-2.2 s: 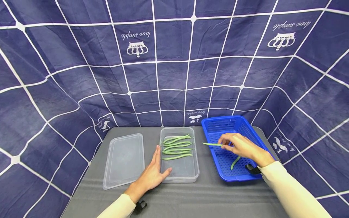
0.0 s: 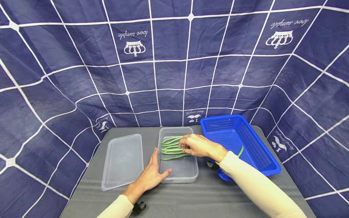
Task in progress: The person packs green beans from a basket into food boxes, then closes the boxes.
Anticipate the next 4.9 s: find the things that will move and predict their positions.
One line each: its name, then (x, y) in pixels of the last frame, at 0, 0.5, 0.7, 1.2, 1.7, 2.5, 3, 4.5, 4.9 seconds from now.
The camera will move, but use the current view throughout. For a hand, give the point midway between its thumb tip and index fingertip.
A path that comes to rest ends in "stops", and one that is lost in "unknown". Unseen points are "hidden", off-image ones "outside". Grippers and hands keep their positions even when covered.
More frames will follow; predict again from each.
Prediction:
green bean: (177, 150) (172, 153) (172, 155) (174, 161) stops
right hand: (179, 152) (175, 155) (175, 156) (176, 157) (180, 153) (202, 146) (219, 148) (239, 163) (237, 160)

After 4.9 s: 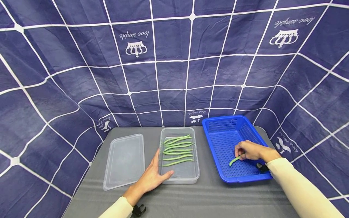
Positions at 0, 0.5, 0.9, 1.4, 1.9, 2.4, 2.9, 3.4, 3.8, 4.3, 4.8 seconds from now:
green bean: (236, 159) (233, 155) (228, 151) (224, 149) (219, 149) (210, 147) (201, 148) (193, 150) (187, 151) (181, 153) (175, 155)
right hand: (240, 161) (236, 158) (232, 154) (229, 152) (224, 152) (216, 151) (208, 151) (199, 152) (193, 153) (186, 155) (180, 158)

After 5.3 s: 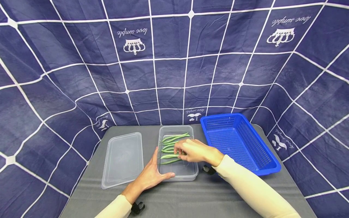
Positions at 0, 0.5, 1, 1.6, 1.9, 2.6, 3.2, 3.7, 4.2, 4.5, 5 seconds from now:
green bean: (172, 156) (170, 158) (173, 163) (176, 162) (187, 159) stops
right hand: (175, 158) (173, 161) (173, 161) (170, 161) (165, 160) (156, 158) (148, 154) (139, 154) (132, 155) (130, 158) (129, 161)

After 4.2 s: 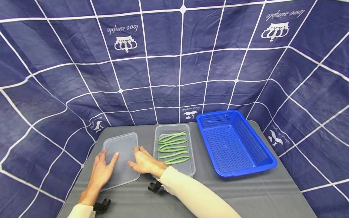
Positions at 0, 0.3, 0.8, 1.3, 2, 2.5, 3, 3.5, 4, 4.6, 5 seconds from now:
clear plastic lid: (119, 159) (119, 159) (120, 160) (120, 158) (116, 143) (119, 132) (129, 121) (143, 118) (155, 127) (166, 134) (171, 139)
left hand: (107, 153) (103, 155) (102, 156) (103, 155) (92, 145) (95, 136) (105, 129) (118, 129) (132, 137) (144, 146) (149, 152)
right hand: (127, 157) (125, 160) (125, 162) (124, 159) (130, 142) (137, 131) (151, 123) (168, 120) (183, 124) (188, 136) (190, 140)

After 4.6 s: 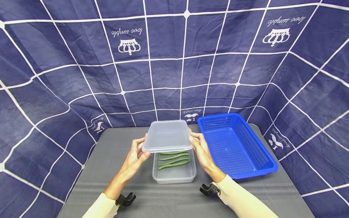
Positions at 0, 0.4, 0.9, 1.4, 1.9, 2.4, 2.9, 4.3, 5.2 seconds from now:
clear plastic lid: (168, 136) (173, 141) (173, 148) (174, 151) stops
left hand: (145, 147) (151, 153) (155, 162) (156, 166) (155, 162) (159, 144) (163, 136) (162, 146) (164, 154)
right hand: (189, 138) (191, 142) (191, 150) (191, 155) (191, 154) (187, 136) (181, 132) (183, 142) (183, 151)

